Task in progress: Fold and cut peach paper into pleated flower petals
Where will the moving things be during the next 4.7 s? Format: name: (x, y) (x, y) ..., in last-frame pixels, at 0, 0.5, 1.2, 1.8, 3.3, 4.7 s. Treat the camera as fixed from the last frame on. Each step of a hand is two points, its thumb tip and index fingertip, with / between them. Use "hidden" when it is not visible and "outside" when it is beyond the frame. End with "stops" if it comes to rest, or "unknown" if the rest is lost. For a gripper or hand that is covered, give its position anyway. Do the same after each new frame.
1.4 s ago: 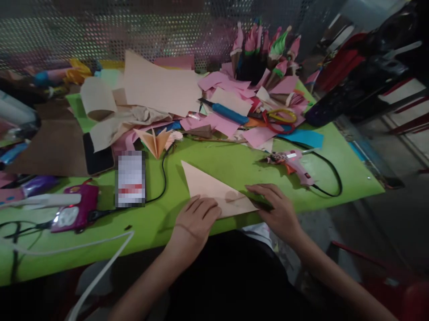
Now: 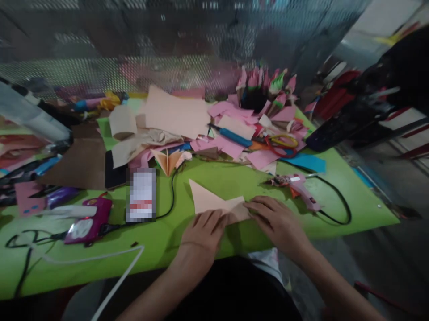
blue utility knife: (233, 136) (226, 134) (284, 198) (287, 220) (274, 232) (246, 235)
left hand: (220, 232)/(228, 216) (228, 242)/(231, 216) (231, 239)/(236, 211) (233, 240)/(237, 210) (235, 242)/(238, 212) (219, 232)/(228, 211)
right hand: (254, 209)/(243, 203) (235, 141)/(233, 133) (291, 206)/(282, 191) (296, 226)/(283, 213) (283, 240)/(270, 223) (259, 245)/(245, 225)

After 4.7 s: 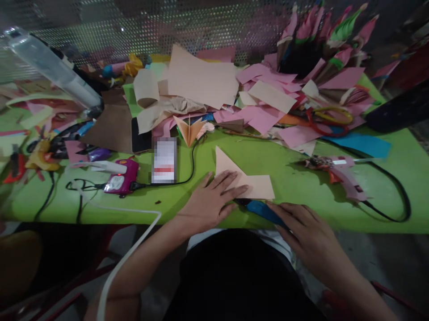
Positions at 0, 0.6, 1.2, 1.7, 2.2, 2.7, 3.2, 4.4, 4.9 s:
peach paper sheet: (236, 177) (235, 180) (234, 180) (234, 180) (233, 178) (232, 178) (230, 178) (231, 178) (233, 185)
peach paper offcut strip: hidden hidden hidden hidden hidden hidden (248, 183) (251, 191) (239, 166)
blue utility knife: (263, 211) (245, 217) (274, 222) (282, 223) (285, 221) (272, 216) (276, 224) (247, 216) (293, 164)
left hand: (234, 204)/(247, 187) (218, 193)/(239, 187) (223, 194)/(235, 175) (223, 192)/(229, 176) (224, 182)/(220, 182) (225, 182)/(220, 184) (223, 182)/(222, 184) (225, 183)/(224, 185) (220, 171)/(219, 175)
right hand: (276, 223)/(264, 202) (265, 226)/(252, 208) (290, 234)/(278, 215) (299, 235)/(285, 215) (302, 234)/(288, 213) (286, 228)/(274, 205) (290, 236)/(278, 215) (263, 225)/(250, 205) (300, 175)/(287, 154)

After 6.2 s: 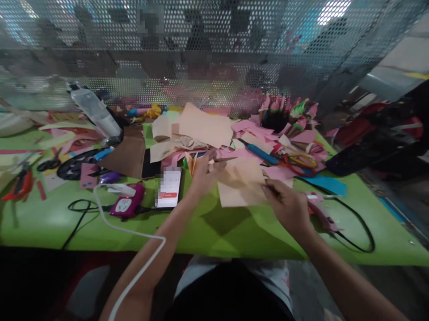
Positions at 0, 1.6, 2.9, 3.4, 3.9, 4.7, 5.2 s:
peach paper sheet: (241, 184) (232, 211) (236, 209) stops
peach paper offcut strip: (227, 159) (229, 168) stops
left hand: (224, 163)/(219, 151) (220, 214)/(216, 189) (214, 211)/(213, 200) (215, 208)/(214, 199) (216, 208)/(218, 205) (217, 214)/(226, 212) (231, 245)/(234, 220)
right hand: (263, 188)/(259, 188) (255, 224)/(235, 216) (254, 213)/(249, 210) (254, 215)/(248, 208) (254, 213)/(248, 207) (253, 216)/(244, 213) (251, 227)/(240, 213)

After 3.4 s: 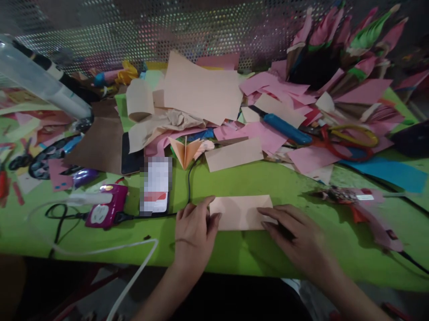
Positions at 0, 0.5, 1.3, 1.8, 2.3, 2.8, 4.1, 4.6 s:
peach paper sheet: (240, 212) (238, 212) (240, 211) (239, 210) (241, 211) (240, 213) (243, 237) (245, 231)
left hand: (214, 213)/(213, 201) (215, 213)/(218, 208) (217, 220)/(228, 215) (235, 254)/(239, 225) (229, 252)/(238, 226) (212, 257)/(216, 229) (211, 252)/(235, 237) (235, 253)/(239, 244)
right hand: (267, 222)/(258, 212) (267, 220)/(258, 210) (266, 223)/(253, 218) (263, 240)/(247, 222) (272, 257)/(258, 232) (276, 258)/(262, 235) (260, 256)/(258, 267) (286, 246)/(259, 237)

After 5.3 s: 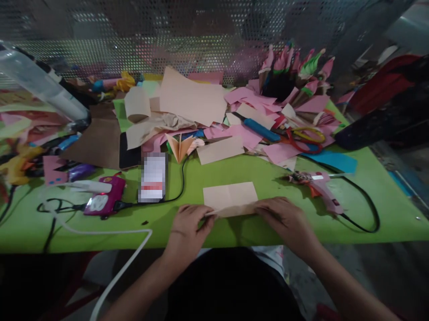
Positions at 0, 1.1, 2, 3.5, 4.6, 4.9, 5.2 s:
peach paper sheet: (231, 200) (231, 200) (232, 201) (232, 200) (232, 202) (236, 170) (232, 170)
left hand: (213, 216)/(216, 214) (208, 201)/(209, 193) (208, 202)/(216, 197) (213, 242)/(218, 214) (216, 189)/(208, 159) (226, 167)/(217, 149) (235, 163)/(231, 163)
right hand: (258, 208)/(252, 210) (250, 196)/(242, 193) (249, 196)/(245, 194) (258, 233)/(246, 216) (241, 198)/(235, 189) (245, 175)/(247, 162) (258, 160)/(253, 152)

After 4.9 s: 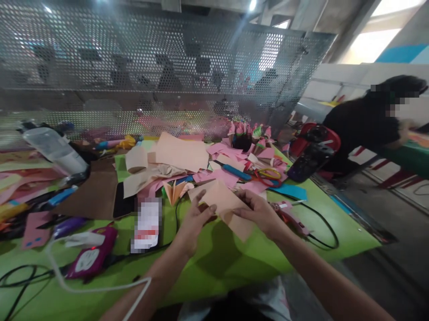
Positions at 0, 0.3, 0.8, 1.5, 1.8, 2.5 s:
peach paper sheet: (225, 207) (222, 207) (217, 215) (220, 221) (220, 223) (217, 221)
red and yellow scissors: (265, 177) (265, 177) (258, 171) (255, 207) (253, 223) (245, 229)
left hand: (217, 204)/(209, 191) (223, 201)/(220, 202) (216, 202)/(211, 200) (212, 203)/(208, 199) (211, 205)/(208, 200) (207, 203)/(207, 199)
right hand: (232, 210)/(232, 199) (240, 197)/(236, 191) (264, 176)/(257, 165) (247, 212)/(242, 195) (243, 228)/(235, 204) (234, 223)/(224, 215)

